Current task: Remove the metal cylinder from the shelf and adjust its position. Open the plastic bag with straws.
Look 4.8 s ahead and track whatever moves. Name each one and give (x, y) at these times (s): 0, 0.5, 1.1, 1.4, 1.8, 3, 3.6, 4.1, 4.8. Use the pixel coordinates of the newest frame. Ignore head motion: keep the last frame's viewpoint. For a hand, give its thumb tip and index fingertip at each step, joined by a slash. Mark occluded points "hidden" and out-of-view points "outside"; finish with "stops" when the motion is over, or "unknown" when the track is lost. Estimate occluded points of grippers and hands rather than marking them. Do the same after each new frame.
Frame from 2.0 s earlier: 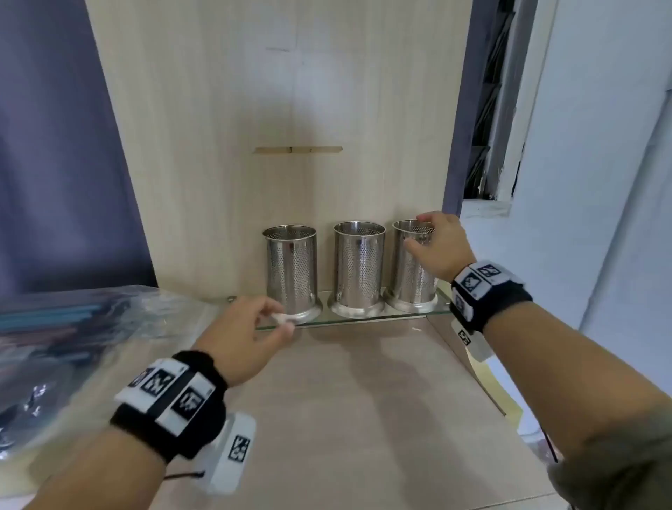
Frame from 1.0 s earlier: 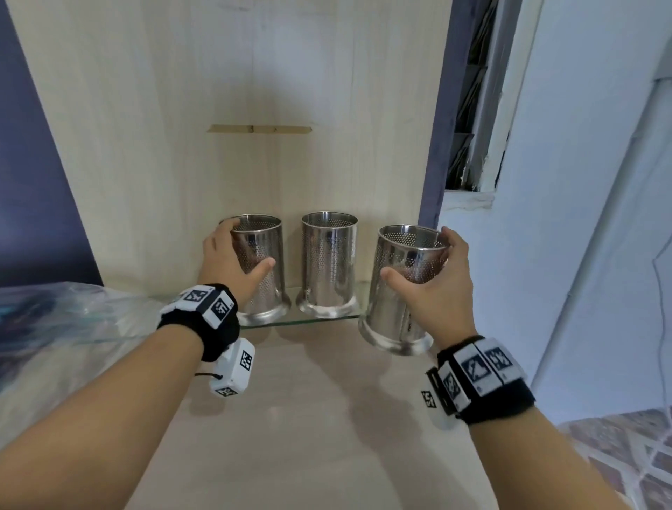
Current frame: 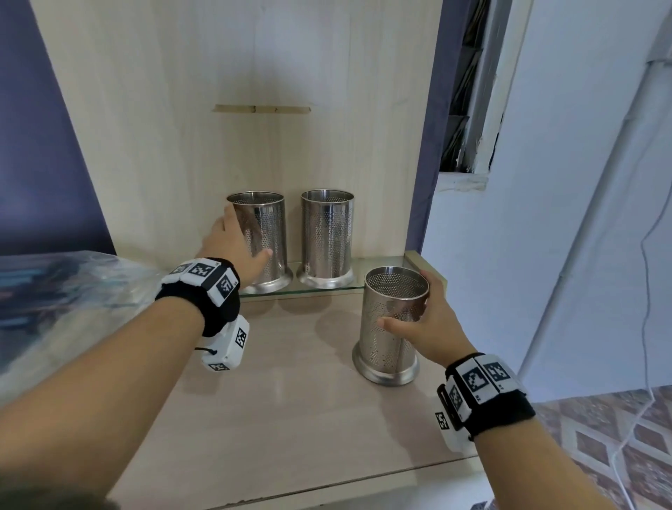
perforated metal cylinder: (390, 325) (382, 325) (383, 327) (382, 327) (383, 329) hidden (296, 365) stops
clear plastic bag of straws: (42, 310) (42, 310) outside outside (97, 250) (254, 363) (258, 346) (237, 340) (237, 334)
left hand: (269, 248)/(228, 203) (161, 288)/(106, 253) (62, 275)/(73, 251) (83, 201)/(92, 206) (77, 27)/(101, 47) (167, 102)/(211, 118) (136, 181)/(243, 187) (182, 57)/(255, 91) (201, 79)/(215, 112)
right hand: (383, 321)/(417, 266) (372, 318)/(411, 269) (372, 321)/(407, 270) (371, 321)/(407, 269) (374, 323)/(412, 271) (300, 192)/(293, 209) (283, 235)/(271, 216) (238, 64)/(231, 93) (200, 98)/(204, 101)

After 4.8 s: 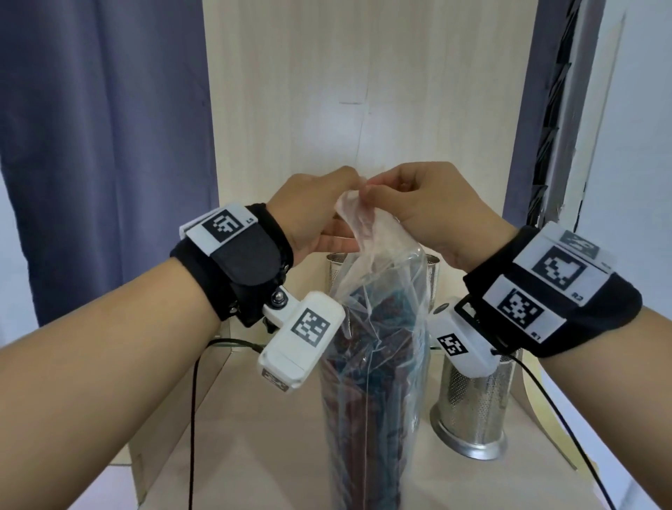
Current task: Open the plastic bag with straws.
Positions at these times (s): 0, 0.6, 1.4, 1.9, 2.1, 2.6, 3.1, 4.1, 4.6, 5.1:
clear plastic bag of straws: (375, 379) (377, 378) (375, 381) (374, 382) (372, 387) (373, 389) (374, 390) (380, 396) (375, 389) (367, 386)
left hand: (362, 179)/(369, 201) (342, 192)/(359, 202) (347, 209)/(359, 228) (360, 207)/(386, 199) (365, 220)/(376, 207) (372, 246)/(385, 222) (364, 245)/(376, 227) (365, 250)/(375, 259) (348, 217)/(355, 225) (323, 229)/(360, 237)
right hand: (356, 191)/(361, 193) (372, 188)/(377, 186) (359, 194)/(371, 196) (377, 195)/(378, 199) (372, 204)/(378, 212) (367, 235)/(381, 240) (382, 239)/(382, 254) (398, 247)/(397, 256) (417, 219)/(423, 241) (450, 239)/(409, 241)

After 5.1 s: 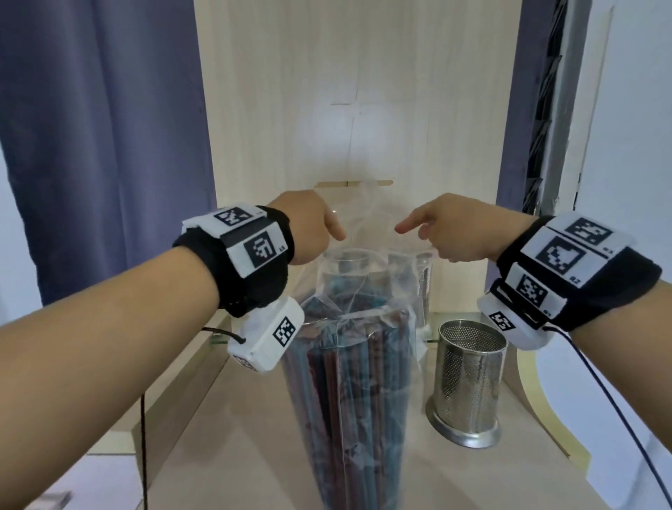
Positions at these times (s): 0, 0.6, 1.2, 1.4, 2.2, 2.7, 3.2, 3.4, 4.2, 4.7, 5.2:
clear plastic bag of straws: (355, 373) (363, 369) (358, 396) (360, 402) (362, 399) (358, 402) (364, 399) (361, 397) (360, 401) (361, 387) (357, 378)
left hand: (310, 225)/(346, 232) (322, 224)/(311, 202) (331, 288)/(298, 229) (326, 338)/(291, 266) (338, 352)/(288, 259) (348, 379)/(313, 276) (364, 386)/(338, 292) (347, 380)/(301, 265) (348, 399)/(321, 293) (321, 254)/(328, 269) (331, 262)/(324, 276)
right hand: (433, 231)/(395, 234) (404, 240)/(421, 194) (430, 296)/(448, 205) (430, 363)/(428, 253) (394, 338)/(431, 256) (389, 355)/(424, 263) (382, 353)/(401, 271) (379, 350)/(410, 260) (388, 379)/(367, 321) (392, 268)/(377, 282) (384, 268)/(384, 289)

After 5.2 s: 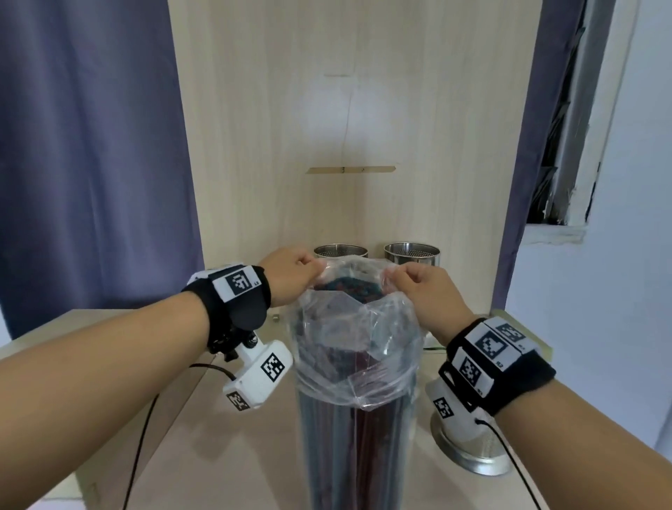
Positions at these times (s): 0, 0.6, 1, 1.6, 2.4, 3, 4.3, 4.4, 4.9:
clear plastic bag of straws: (355, 400) (359, 408) (356, 420) (353, 437) (332, 412) (334, 414) (324, 402) (326, 401) (263, 412)
left hand: (325, 261)/(316, 277) (281, 249)/(303, 269) (360, 422)/(328, 337) (364, 415)/(338, 327) (344, 436)/(309, 322) (327, 479)/(342, 398) (334, 444)/(281, 342) (328, 436)/(275, 337) (265, 417)/(226, 271)
right hand: (387, 268)/(387, 293) (424, 276)/(410, 266) (374, 387)/(393, 305) (370, 391)/(405, 296) (329, 429)/(382, 289) (344, 440)/(385, 313) (333, 394)/(396, 300) (324, 386)/(391, 296) (320, 411)/(370, 310)

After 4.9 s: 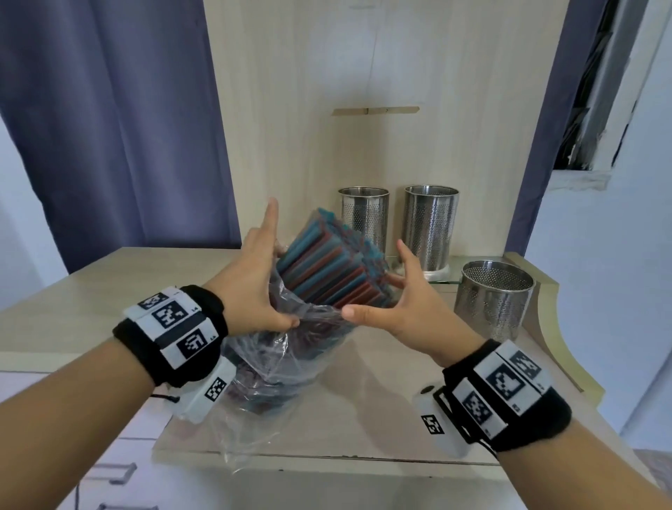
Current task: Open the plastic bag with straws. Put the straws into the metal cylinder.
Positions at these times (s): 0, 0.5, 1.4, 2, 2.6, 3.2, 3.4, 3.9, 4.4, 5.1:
clear plastic bag of straws: (299, 321) (305, 348) (293, 349) (301, 352) (309, 357) (323, 348) stops
left hand: (303, 319)/(268, 196) (301, 390)/(301, 273) (292, 395)/(268, 296) (262, 306)/(254, 307) (343, 417)/(342, 314) (385, 368)/(372, 310) (398, 387)/(375, 314) (381, 342)/(369, 322) (380, 337)/(372, 315) (425, 255)/(417, 245)
right hand: (349, 312)/(392, 237) (370, 367)/(377, 317) (337, 321)/(356, 267) (360, 367)/(368, 303) (397, 413)/(392, 323) (463, 295)/(484, 260) (473, 295)/(533, 248) (470, 303)/(507, 264) (474, 303)/(513, 263) (473, 304)/(513, 264)

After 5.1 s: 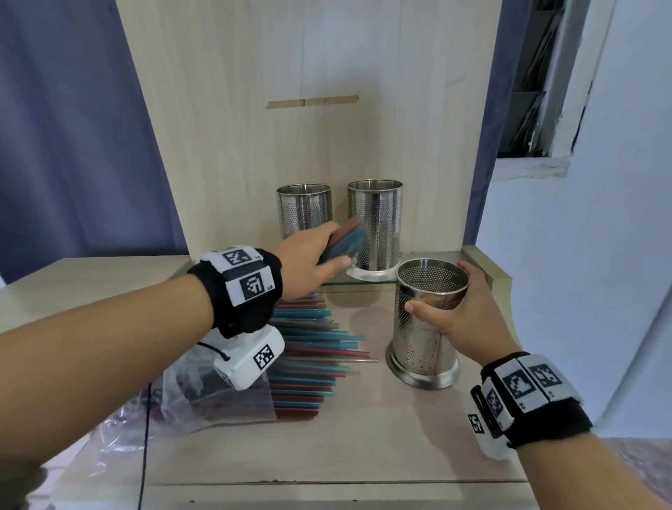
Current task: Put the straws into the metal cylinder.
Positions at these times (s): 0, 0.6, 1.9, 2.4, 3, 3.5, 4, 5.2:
bunch of red and blue straws: (299, 268) (319, 167) (418, 310) (419, 310) (413, 308) (415, 301) (426, 286) (421, 320)
small bunch of mostly blue straws: hidden hidden hidden hidden (287, 307) (317, 200) (347, 213) hidden
left hand: (352, 256)/(345, 246) (352, 139)/(348, 138) (328, 362)/(325, 320) (325, 356)/(322, 334) (326, 310)/(320, 304) (340, 191)/(337, 186) (355, 158)/(359, 166) (442, 231)/(447, 195)
right hand: (411, 306)/(457, 261) (401, 292)/(450, 250) (389, 317)/(387, 315) (388, 315)/(387, 314) (385, 313)/(385, 313) (386, 303)/(385, 299) (395, 289)/(390, 279) (391, 328)/(400, 322)

